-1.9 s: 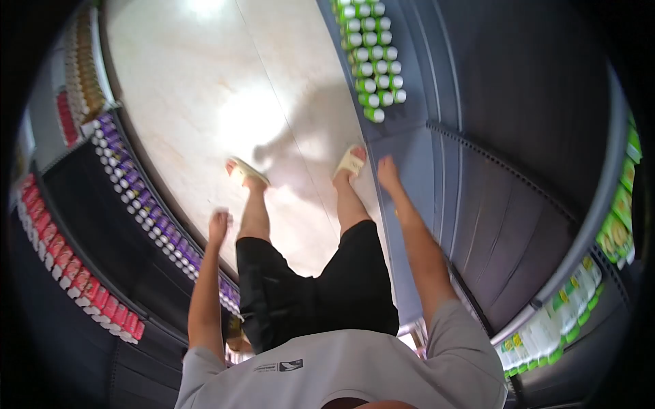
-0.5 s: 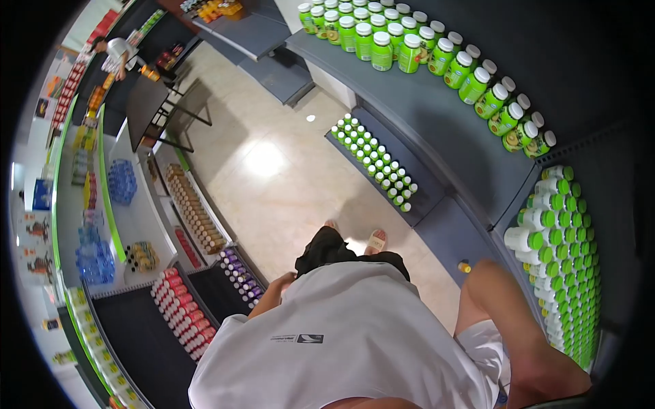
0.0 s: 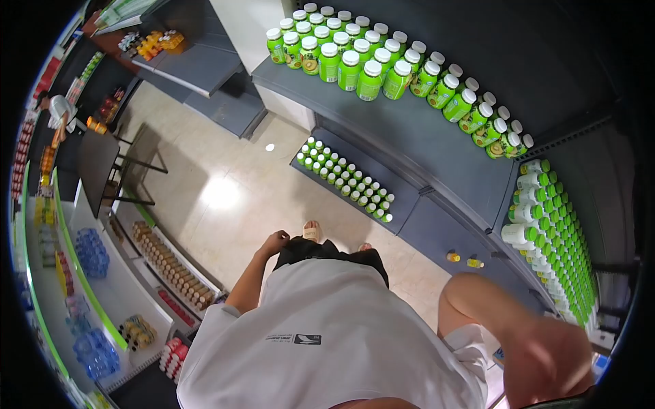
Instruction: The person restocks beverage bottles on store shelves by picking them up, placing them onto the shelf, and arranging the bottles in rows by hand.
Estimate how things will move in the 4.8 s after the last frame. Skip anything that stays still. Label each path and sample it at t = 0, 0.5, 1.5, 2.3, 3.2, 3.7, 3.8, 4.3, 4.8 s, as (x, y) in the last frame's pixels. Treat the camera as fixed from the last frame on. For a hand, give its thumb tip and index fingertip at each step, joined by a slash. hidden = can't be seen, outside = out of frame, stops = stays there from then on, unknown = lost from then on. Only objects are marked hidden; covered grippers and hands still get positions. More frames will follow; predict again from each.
green kiwi juice bottle with white cap: (369, 81) (368, 75) (470, 143) (476, 176) (423, 197) (445, 300) (449, 326) (450, 366) (415, 384)
left hand: (289, 238)/(288, 239) (274, 217)/(276, 218) (459, 205)/(451, 129) (453, 237)/(457, 173) (379, 279)/(394, 193) (394, 351)/(438, 304) (399, 374)/(442, 327) (411, 407)/(444, 364) outside/(395, 388)
right hand: outside (355, 76)/(371, 59) (508, 162)/(502, 122) (486, 226)/(517, 194) (446, 245)/(470, 205) (463, 338)/(466, 293) (465, 361)/(471, 318) (463, 394)/(472, 355) (418, 401)/(440, 364)

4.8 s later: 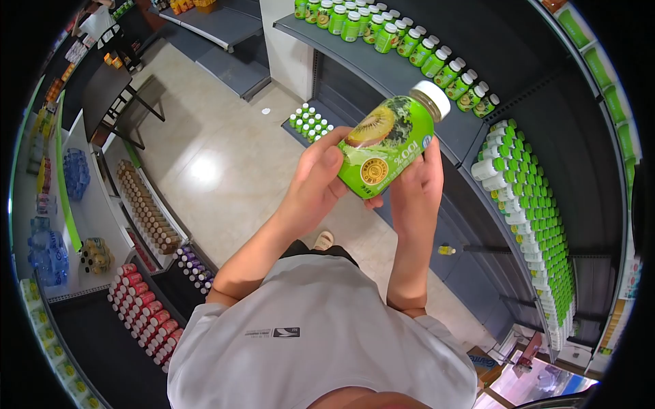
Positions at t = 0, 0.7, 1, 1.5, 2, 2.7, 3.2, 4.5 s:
green kiwi juice bottle with white cap: (390, 142) (329, 130) (319, 161) (365, 192) (368, 178) stops
left hand: (337, 150)/(368, 135) (322, 175)/(313, 122) (316, 185)/(310, 156) (364, 200)/(357, 196) (367, 176)/(374, 177) (344, 206)/(348, 210) (254, 258)/(256, 261) (337, 32)/(337, 25)
right hand: (399, 159)/(411, 121) (355, 114)/(363, 88) (334, 164)/(338, 142) (364, 189)/(370, 182) (373, 182)/(376, 176) (382, 207)/(384, 199) (393, 258)/(389, 262) (347, 13)/(358, 6)

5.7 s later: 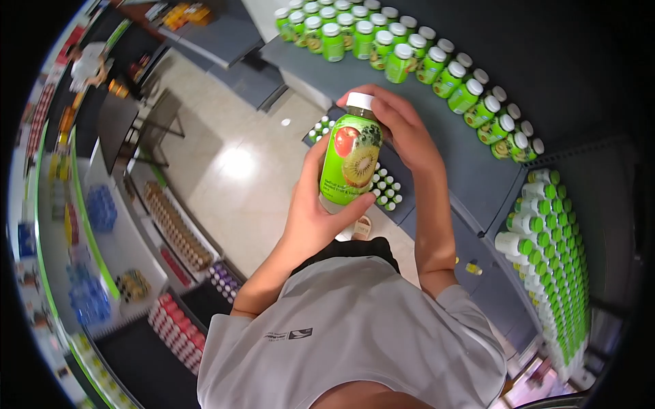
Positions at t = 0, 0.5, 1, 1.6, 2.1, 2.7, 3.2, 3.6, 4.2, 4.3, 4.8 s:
green kiwi juice bottle with white cap: (350, 153) (328, 234) (342, 262) (375, 241) (355, 254) (369, 266) (382, 230) (411, 213) (401, 192) stops
left hand: (370, 198)/(339, 134) (336, 311)/(297, 270) (348, 344)/(319, 300) (385, 300)/(363, 259) (373, 289)/(358, 264) (384, 296)/(369, 269) (386, 249)/(380, 242) (402, 212)/(402, 212) (404, 198)/(402, 197) (403, 202)/(402, 202) (327, 286)/(325, 289)
right hand: (369, 101)/(349, 101) (328, 245)/(312, 245) (328, 291)/(322, 282) (371, 238)/(356, 240) (354, 274)/(337, 259) (368, 293)/(363, 279) (383, 234)/(389, 223) (415, 216)/(421, 211) (402, 195)/(405, 190) (404, 199)/(407, 194) (417, 280)/(417, 284)

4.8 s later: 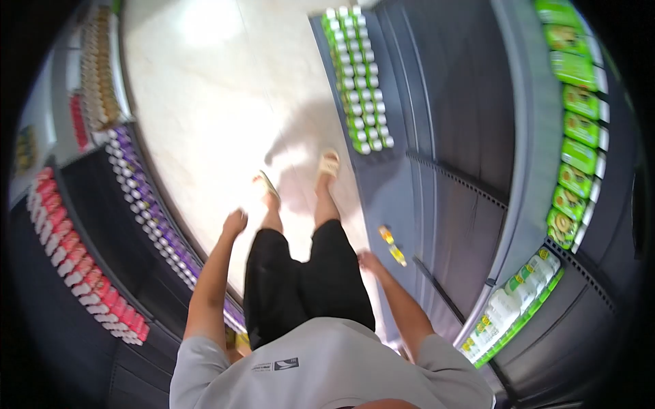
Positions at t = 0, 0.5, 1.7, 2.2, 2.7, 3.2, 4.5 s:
left hand: (247, 213)/(242, 214) (179, 234)/(182, 240) unknown
right hand: (358, 253)/(354, 256) (336, 254)/(334, 260) unknown

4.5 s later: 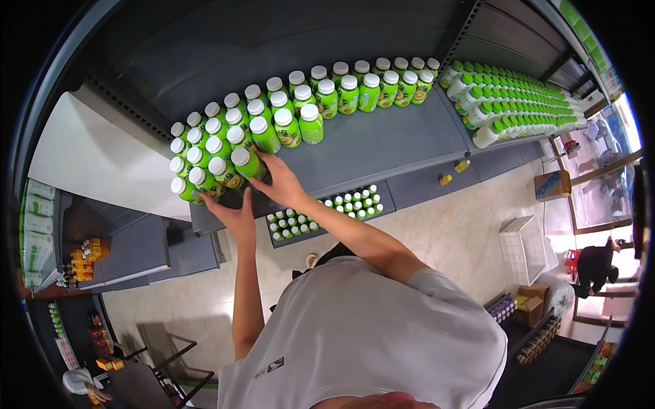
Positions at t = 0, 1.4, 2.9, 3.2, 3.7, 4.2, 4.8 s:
left hand: (246, 190)/(203, 192) (221, 175)/(202, 194) stops
right hand: (256, 180)/(260, 153) (403, 98)/(434, 85) (408, 102)/(434, 86) (391, 97)/(436, 87) (396, 99)/(438, 86) (401, 99)/(438, 86) (407, 103)/(437, 86)

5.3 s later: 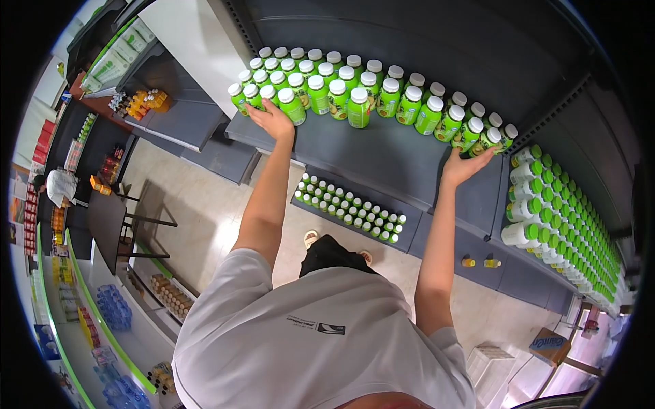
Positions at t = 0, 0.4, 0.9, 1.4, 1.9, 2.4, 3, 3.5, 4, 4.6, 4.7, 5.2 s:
green kiwi juice bottle with white cap: (238, 97) (238, 97) (238, 97) (238, 97) (238, 97) (238, 97) (238, 97) (238, 97) (216, 106) (303, 118) (305, 116) (295, 112)
green kiwi juice bottle with white cap: (248, 81) (248, 81) (248, 81) (248, 81) (248, 81) (248, 81) (248, 81) (248, 81) (248, 81) (248, 81) (248, 83) (207, 90)

